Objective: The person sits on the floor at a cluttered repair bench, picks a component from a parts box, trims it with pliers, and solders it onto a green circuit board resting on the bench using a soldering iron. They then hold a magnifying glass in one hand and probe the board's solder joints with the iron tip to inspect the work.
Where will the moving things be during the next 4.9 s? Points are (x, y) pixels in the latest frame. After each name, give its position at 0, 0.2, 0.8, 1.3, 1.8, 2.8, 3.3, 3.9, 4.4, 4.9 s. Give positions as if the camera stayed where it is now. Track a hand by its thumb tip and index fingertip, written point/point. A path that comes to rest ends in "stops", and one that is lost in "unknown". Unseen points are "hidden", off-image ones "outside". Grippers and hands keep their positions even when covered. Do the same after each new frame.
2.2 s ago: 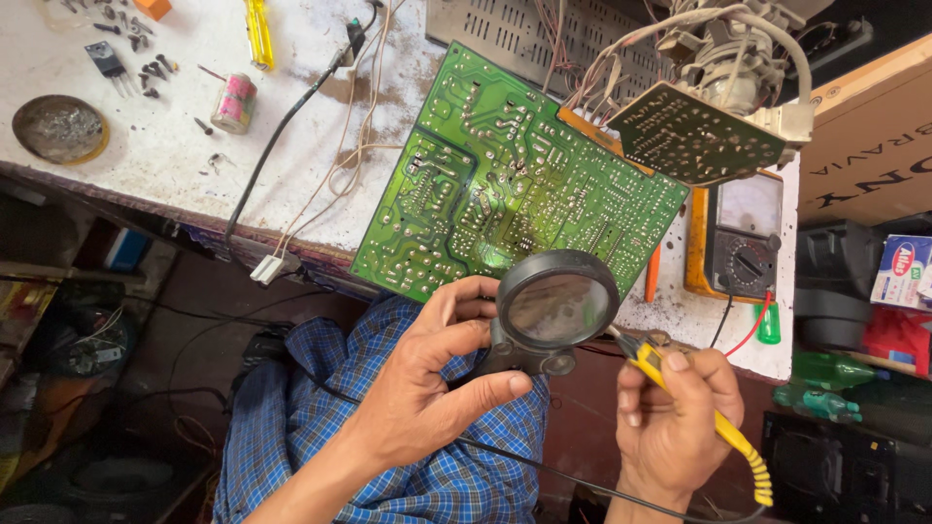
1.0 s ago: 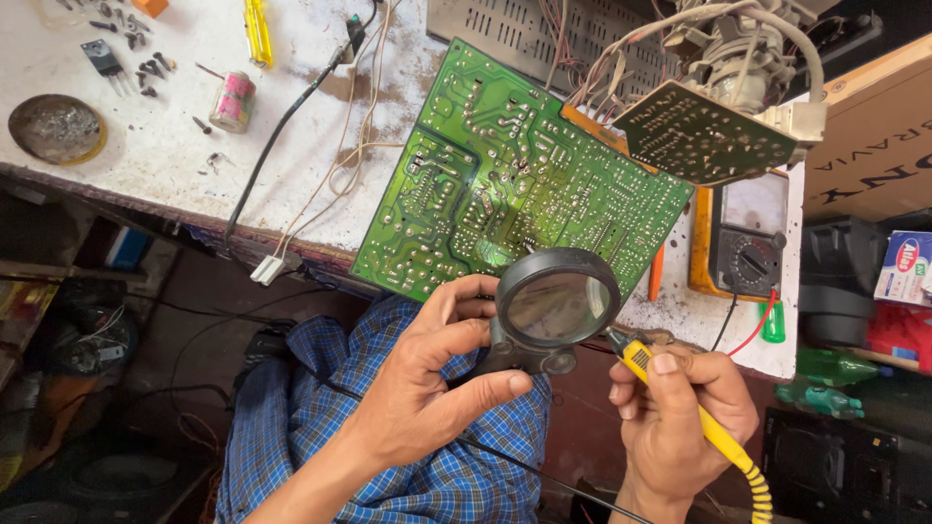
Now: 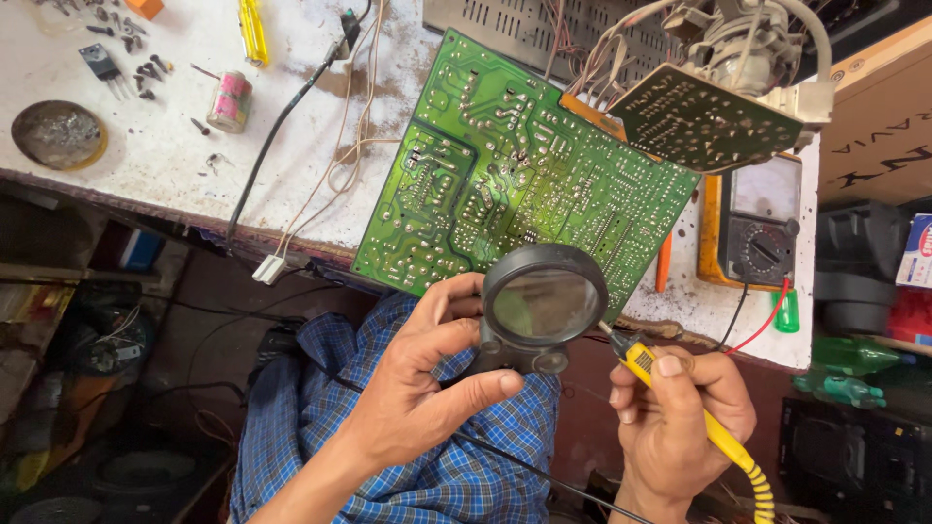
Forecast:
black magnifying glass: (542, 306) (539, 307) (525, 304) (518, 300) (500, 290) stops
yellow soldering iron: (684, 402) (684, 392) (661, 400) (655, 394) (648, 391) (633, 388) (625, 384) (622, 383) (632, 389) (631, 390)
left hand: (516, 390)/(518, 348) (515, 393)/(516, 346) (506, 390)/(505, 347) (501, 389)/(500, 342) (488, 378)/(488, 330) (486, 381)/(487, 335) stops
right hand: (672, 362)/(667, 372) (680, 357)/(665, 364) (659, 364)/(646, 368) (650, 358)/(641, 373) (647, 355)/(635, 366) (625, 353)/(615, 359) (616, 346)/(607, 358) (617, 342)/(605, 359) (627, 347)/(615, 362) (621, 350)/(613, 366)

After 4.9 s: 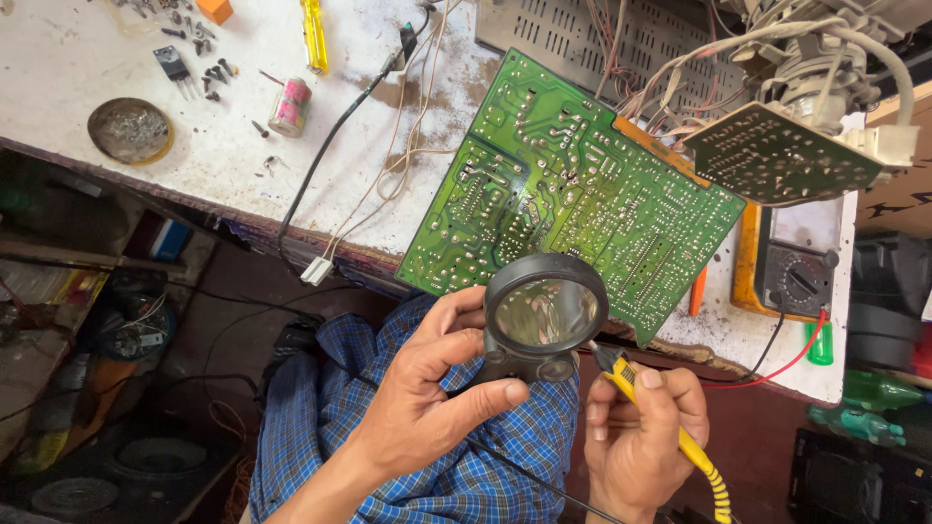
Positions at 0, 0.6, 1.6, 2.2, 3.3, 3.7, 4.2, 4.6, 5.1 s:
black magnifying glass: (543, 314) (544, 314) (541, 316) (540, 328) (578, 354) (587, 356) stops
yellow soldering iron: (664, 416) (669, 423) (671, 419) (676, 434) (705, 474) (712, 479) (690, 463) stops
left hand: (522, 401)/(523, 354) (521, 402)/(522, 357) (520, 403)/(522, 356) (519, 411)/(520, 364) (553, 437)/(555, 386) (563, 439)/(564, 388) stops
right hand: (655, 376)/(647, 391) (665, 382)/(653, 392) (667, 379)/(654, 387) (676, 394)/(664, 404) (708, 435)/(698, 441) (714, 440)/(703, 446) (689, 419)/(676, 428) (684, 413)/(671, 422) (691, 420)/(680, 427)

